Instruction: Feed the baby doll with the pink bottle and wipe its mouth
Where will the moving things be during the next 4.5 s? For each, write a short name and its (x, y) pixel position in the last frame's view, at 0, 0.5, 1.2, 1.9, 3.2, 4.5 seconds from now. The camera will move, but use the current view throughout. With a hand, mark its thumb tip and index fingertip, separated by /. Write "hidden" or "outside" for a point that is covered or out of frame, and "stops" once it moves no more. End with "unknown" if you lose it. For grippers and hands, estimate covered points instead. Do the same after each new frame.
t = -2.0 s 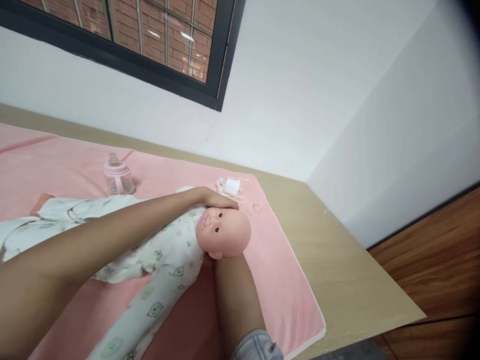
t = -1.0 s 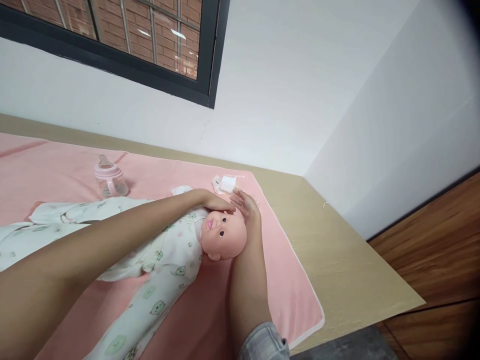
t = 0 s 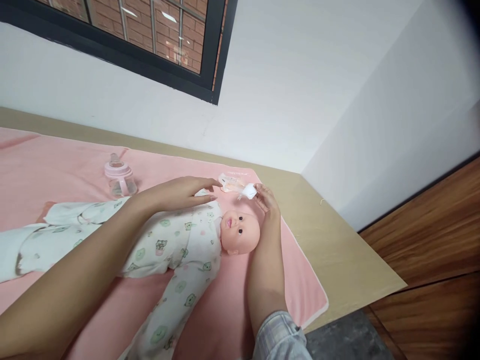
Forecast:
small white wipe: (249, 191) (224, 192) (218, 195) (217, 220) (216, 223) (226, 213)
left hand: (214, 197)/(220, 187) (212, 194)/(220, 176) (217, 198)/(221, 193) (226, 217)/(216, 217) (217, 222)/(213, 222) (224, 212)/(231, 215)
right hand: (255, 186)/(254, 187) (234, 189)/(231, 185) (224, 191)/(218, 191) (248, 190)/(244, 187) (245, 194)/(244, 191) (245, 195)/(243, 191)

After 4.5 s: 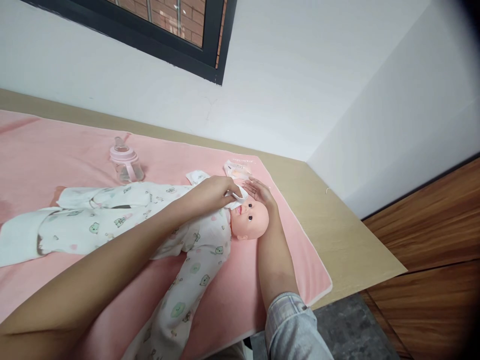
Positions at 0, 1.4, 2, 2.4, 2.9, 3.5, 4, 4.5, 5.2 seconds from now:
small white wipe: (236, 199) (237, 210) (235, 209) (231, 208) (233, 200) (238, 197) (241, 202) (238, 198) (238, 210)
left hand: (234, 198)/(241, 201) (230, 209)/(236, 212) (233, 210)/(231, 215) (230, 207)/(225, 211) (231, 201)/(234, 202) (235, 198)/(240, 202) (238, 203)/(244, 208) (234, 199)/(241, 201) (235, 211)/(230, 216)

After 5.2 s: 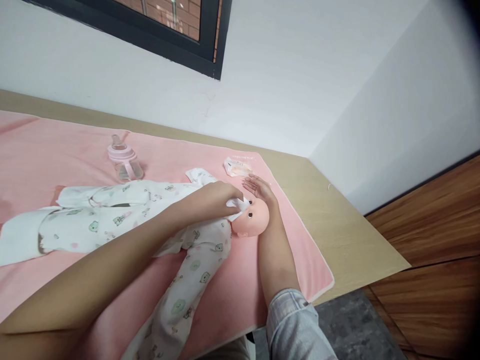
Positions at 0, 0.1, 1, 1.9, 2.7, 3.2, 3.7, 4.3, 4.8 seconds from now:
small white wipe: (237, 207) (237, 207) (233, 201) (239, 195) (225, 174) (212, 172) (242, 168) (238, 158) (239, 166)
left hand: (234, 208)/(229, 213) (233, 208)/(228, 212) (230, 201)/(231, 205) (235, 196)/(241, 201) (225, 180)/(230, 180) (208, 166)/(210, 167) (170, 141)/(169, 133) (105, 124)/(97, 119) (98, 147)/(98, 130)
right hand: (250, 178)/(251, 175) (250, 178)/(251, 175) (250, 179)/(250, 175) (250, 179)/(250, 175) (252, 176)/(251, 173) (226, 173)/(217, 178) (251, 169)/(248, 167) (243, 166)/(243, 156) (260, 171)/(256, 167)

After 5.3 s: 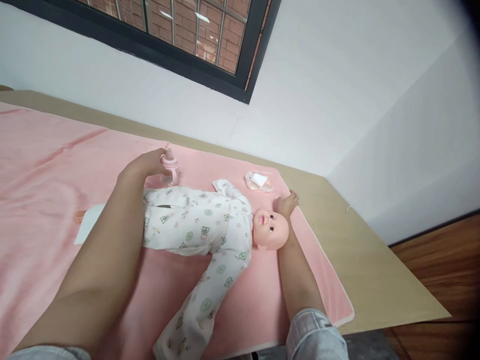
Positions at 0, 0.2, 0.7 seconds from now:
pink baby bottle: (169, 168) (172, 168) (204, 159)
left hand: (182, 168)/(167, 162) (178, 171)/(169, 158) (204, 159)/(202, 142)

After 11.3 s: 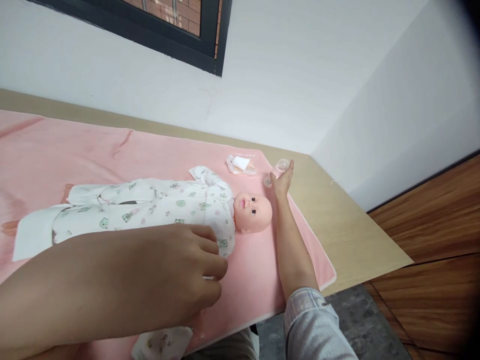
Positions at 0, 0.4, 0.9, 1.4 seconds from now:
pink baby bottle: (277, 171) (277, 159) (239, 147) (230, 152)
left hand: (204, 294)/(181, 303) (227, 205)/(243, 195) (233, 174)/(230, 137) (219, 172)/(226, 143)
right hand: (274, 175)/(293, 161) (272, 159)/(299, 143) (225, 157)/(263, 119) (228, 153)/(248, 126)

